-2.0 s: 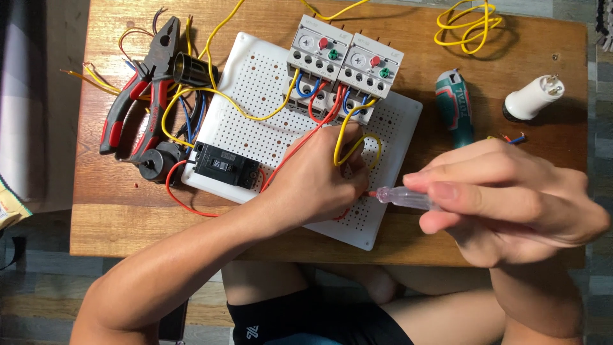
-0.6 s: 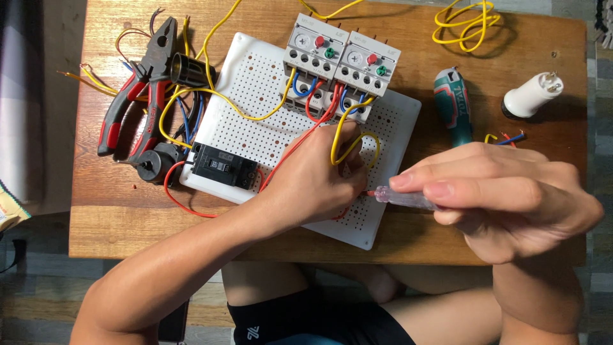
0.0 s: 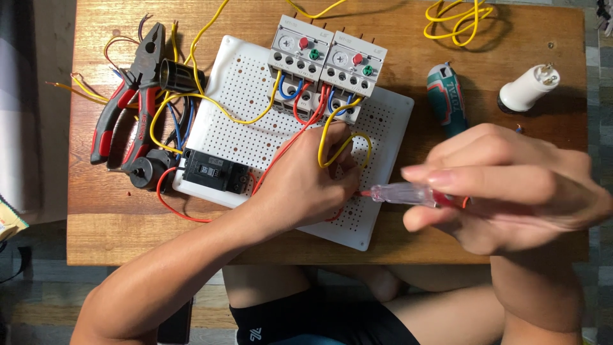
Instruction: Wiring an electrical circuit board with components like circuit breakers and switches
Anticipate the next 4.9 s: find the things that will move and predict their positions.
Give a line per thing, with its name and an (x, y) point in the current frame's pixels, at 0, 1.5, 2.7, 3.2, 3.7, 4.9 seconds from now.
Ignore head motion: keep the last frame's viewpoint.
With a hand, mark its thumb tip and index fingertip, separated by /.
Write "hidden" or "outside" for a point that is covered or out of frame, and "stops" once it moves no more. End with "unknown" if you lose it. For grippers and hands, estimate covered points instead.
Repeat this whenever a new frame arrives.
clear tester screwdriver with red shaft: (410, 195) (516, 120) (609, 37) hidden hidden (602, 32)
short yellow wire piece: (483, 139) (483, 139) (483, 139) hidden hidden (265, 261)
left hand: (348, 177)/(337, 172) (350, 179)/(343, 174) (418, 210)/(450, 194) (438, 110)/(447, 98) (455, 101)/(460, 96) (272, 261)/(264, 252)
right hand: (399, 211)/(441, 184) outside outside unknown

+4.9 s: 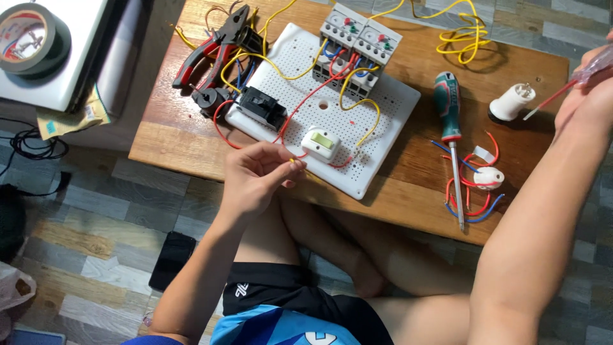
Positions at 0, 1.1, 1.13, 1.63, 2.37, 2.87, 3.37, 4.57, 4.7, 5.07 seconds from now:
clear tester screwdriver with red shaft: (575, 81) (514, 75) (512, 74) (533, 72) (525, 73) (521, 73) (539, 82) (389, 153) (396, 148) (401, 146)
blue wire piece: (485, 215) (485, 215) (485, 215) (485, 215) (470, 210) (433, 206) hidden (335, 177) (337, 178) (349, 189)
short yellow wire piece: (292, 162) (411, 169) stops
large green-handled screwdriver: (451, 136) (451, 136) (451, 136) (451, 136) (447, 131) (445, 132) (434, 134) stops
left hand: (297, 166)/(293, 159) (417, 194)/(425, 185) (422, 194)/(428, 187) (438, 215)/(438, 203) (440, 193)/(454, 181) (434, 167)/(459, 156) (450, 155)/(480, 132) (303, 163)/(278, 142) (307, 171)/(280, 141) (325, 190)/(324, 172)
right hand: outside/(608, 41) (574, 40)/(584, 35) (574, 40)/(583, 34) (587, 34)/(561, 36) (596, 29)/(572, 25) (590, 34)/(603, 25) (595, 32)/(593, 28) (372, 174)/(362, 164) (376, 170)/(369, 160) (379, 168)/(372, 165)

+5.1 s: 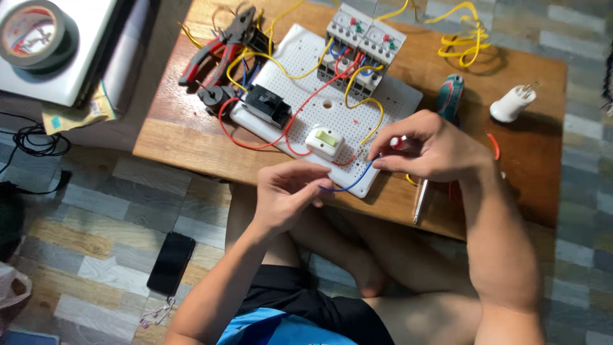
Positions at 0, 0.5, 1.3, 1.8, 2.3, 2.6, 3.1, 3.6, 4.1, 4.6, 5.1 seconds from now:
clear tester screwdriver with red shaft: (400, 144) (373, 156) (406, 150) (394, 134) stops
red and black pliers: (221, 49) (221, 49) (221, 49) (221, 49) (221, 49) (221, 49) (221, 49) (229, 44) (207, 37) (256, 171) (336, 203)
blue wire piece: (351, 185) (349, 185) (343, 187) (335, 187) (323, 201) (314, 230) (353, 250) (343, 255) (330, 243) (349, 224) (361, 271)
left hand: (329, 185)/(327, 169) (332, 213)/(339, 201) (323, 216)/(332, 206) (317, 216)/(326, 203) (305, 233)/(315, 213) (293, 257)/(306, 246) (208, 66)/(198, 55) (223, 83)/(203, 52) (192, 61)/(184, 50) (258, 194)/(246, 195) (324, 220)/(306, 223)
right hand: (380, 164)/(374, 161) (359, 173)/(356, 170) (403, 123)/(428, 104) (372, 322)/(356, 337) (332, 241)/(336, 234) (326, 217)/(317, 203) (348, 225)/(339, 205) (349, 231)/(338, 213) (338, 222)/(333, 207) (368, 197)/(359, 185) (373, 221)/(363, 210)

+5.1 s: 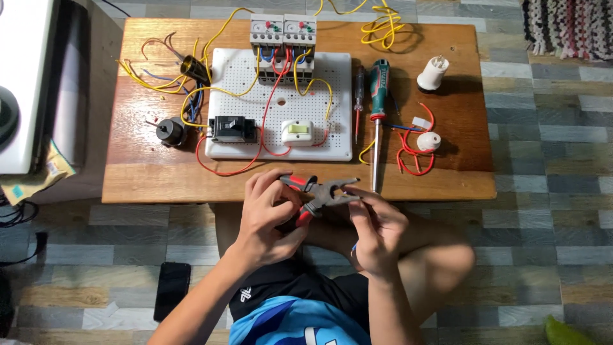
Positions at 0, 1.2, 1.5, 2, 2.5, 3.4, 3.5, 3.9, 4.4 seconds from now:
red and black pliers: (316, 196) (320, 211) (320, 210) (344, 199) (371, 188) (348, 175) (350, 176) (348, 183) (352, 182)
blue wire piece: (353, 249) hidden hidden (395, 214) (419, 191) (397, 226) (397, 225) (378, 221) (392, 219)
left hand: (309, 214)/(294, 220) (308, 206)/(293, 220) (309, 217)/(293, 219) (330, 233)/(337, 198) (369, 217)/(367, 220) (330, 196)/(319, 193) (333, 190)/(321, 192) (330, 195)/(321, 197) (326, 196)/(320, 198)
right hand: (352, 203)/(342, 195) (345, 225)/(344, 209) (352, 226)/(346, 207) (379, 201)/(372, 201) (407, 177)/(399, 174) (399, 188)/(394, 185) (399, 188)/(394, 185) (392, 194)/(389, 187) (402, 196)/(398, 189)

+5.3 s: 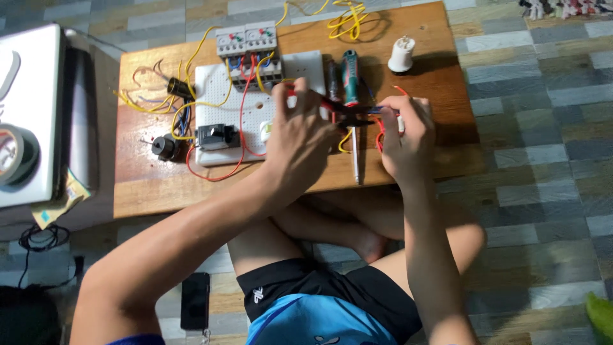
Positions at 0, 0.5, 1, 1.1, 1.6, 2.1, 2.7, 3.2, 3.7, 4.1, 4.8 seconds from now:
red and black pliers: (340, 110) (295, 154) (277, 176) (277, 177) (268, 166) (278, 173) (278, 173) (279, 175) (278, 180) (278, 183) (282, 186)
blue wire piece: (381, 111) (357, 197) (310, 202) (309, 199) (289, 200) (295, 188) (303, 174) (302, 177) (290, 180) (304, 221) (293, 190)
left hand: (311, 145)/(320, 128) (293, 182)/(291, 192) (273, 201)/(268, 196) (272, 202)/(267, 199) (267, 203)/(260, 203) (270, 182)/(258, 186) (267, 173)/(260, 181) (267, 174)/(261, 182) (263, 180)/(258, 188) (264, 185)/(256, 188) (271, 191)/(255, 192)
right hand: (383, 105)/(376, 109) (346, 157)/(337, 156) (310, 165)/(306, 156) (311, 163)/(306, 156) (296, 166)/(297, 161) (307, 173)/(301, 163) (307, 174)/(304, 178) (310, 176)/(304, 178) (297, 181)/(293, 186) (298, 190)/(291, 185) (304, 196)/(293, 181)

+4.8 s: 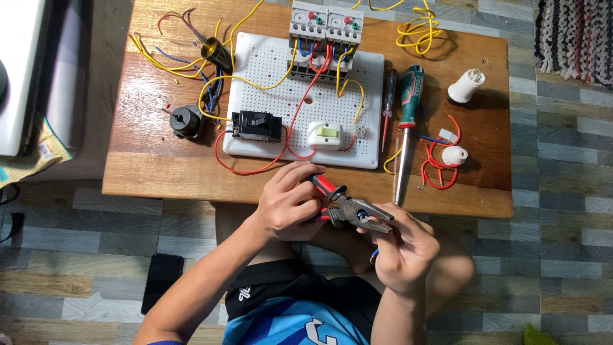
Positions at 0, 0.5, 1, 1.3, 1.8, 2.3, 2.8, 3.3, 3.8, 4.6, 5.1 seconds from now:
blue wire piece: (363, 217) (363, 216) (361, 215) (363, 214) (360, 224) (366, 222) (381, 239) (374, 211) stops
left hand: (327, 208)/(313, 207) (327, 208)/(314, 206) (327, 209)/(314, 207) (327, 209)/(314, 206) (326, 207)/(312, 206) (325, 214)/(337, 169) (330, 209)/(346, 170) (330, 212)/(346, 174) (324, 220)/(347, 178) (326, 218)/(339, 189) (325, 219)/(344, 187)
right hand: (372, 224)/(368, 208) (369, 225)/(366, 208) (369, 224)/(366, 210) (371, 224)/(367, 213) (369, 233)/(362, 216) (375, 230)/(371, 215) (380, 205)/(375, 211) (369, 213)/(378, 218) (365, 223)/(380, 222) (373, 225)/(368, 227) (372, 215)/(371, 218)

